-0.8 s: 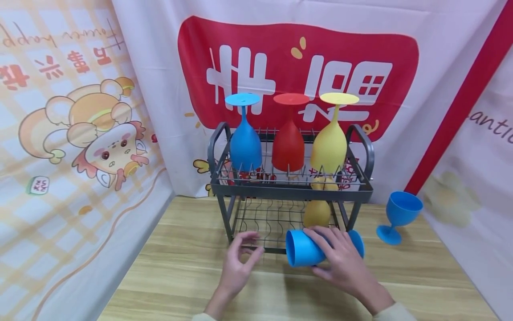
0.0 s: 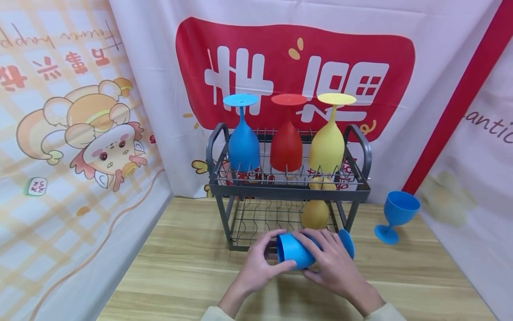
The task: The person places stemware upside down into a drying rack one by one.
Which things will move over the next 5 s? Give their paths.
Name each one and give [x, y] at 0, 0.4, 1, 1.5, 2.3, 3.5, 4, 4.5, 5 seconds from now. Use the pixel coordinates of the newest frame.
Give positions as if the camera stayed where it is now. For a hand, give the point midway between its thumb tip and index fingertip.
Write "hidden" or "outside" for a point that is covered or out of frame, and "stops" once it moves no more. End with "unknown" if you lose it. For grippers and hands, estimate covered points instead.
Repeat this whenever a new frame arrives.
blue plastic goblet: [305, 250] [304, 251] [296, 243] [291, 241] [295, 243] [289, 226] [285, 218] [286, 215] [286, 213]
left hand: [286, 244] [285, 244] [272, 241] [268, 241] [271, 243] [228, 233] stops
right hand: [291, 253] [293, 254] [304, 247] [297, 238] [293, 241] [286, 226] [282, 216] stops

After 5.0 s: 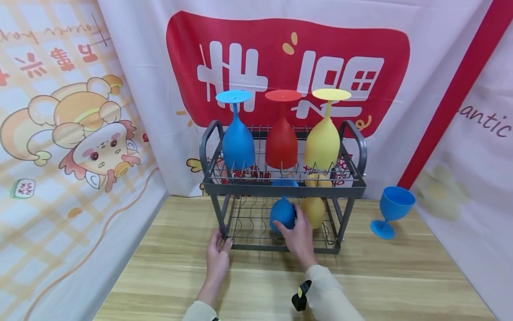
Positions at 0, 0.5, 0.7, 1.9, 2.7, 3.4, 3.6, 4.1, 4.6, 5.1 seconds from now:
blue plastic goblet: [394, 209] [394, 209] [394, 209] [394, 209] [394, 209] [392, 208] [392, 208] [391, 213] [386, 224] [375, 231]
right hand: [281, 210] [282, 211] [282, 212] [353, 238] [398, 212] unknown

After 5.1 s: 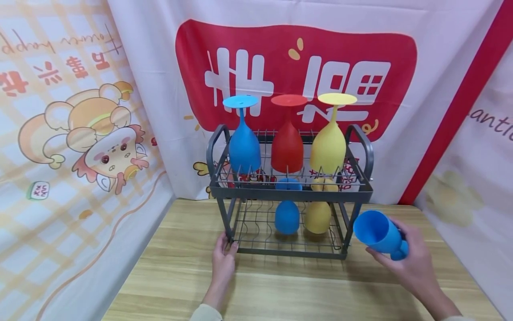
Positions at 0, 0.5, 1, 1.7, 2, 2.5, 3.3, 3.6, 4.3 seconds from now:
blue plastic goblet: [382, 235] [363, 245] [337, 251] [315, 252] [310, 253] [309, 257] [295, 248] [293, 248] [286, 241]
left hand: [228, 236] [228, 235] [224, 238] [278, 241] [285, 241] [289, 247] [270, 243] [269, 245] [264, 248]
right hand: [374, 233] [353, 244] [324, 250] [301, 254] [297, 254] [294, 259] [303, 254] [304, 254] [293, 246]

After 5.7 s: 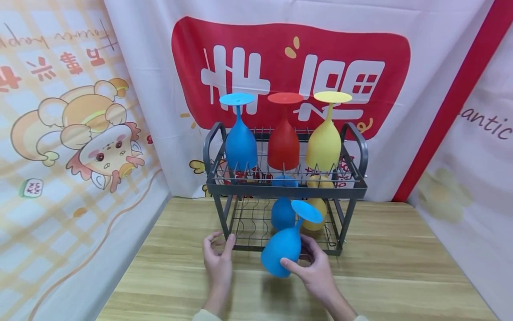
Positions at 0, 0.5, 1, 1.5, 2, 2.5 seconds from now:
blue plastic goblet: [287, 243] [280, 239] [265, 228] [256, 220] [254, 217] [253, 214]
right hand: [285, 243] [278, 238] [262, 229] [253, 220] [252, 218] [251, 216]

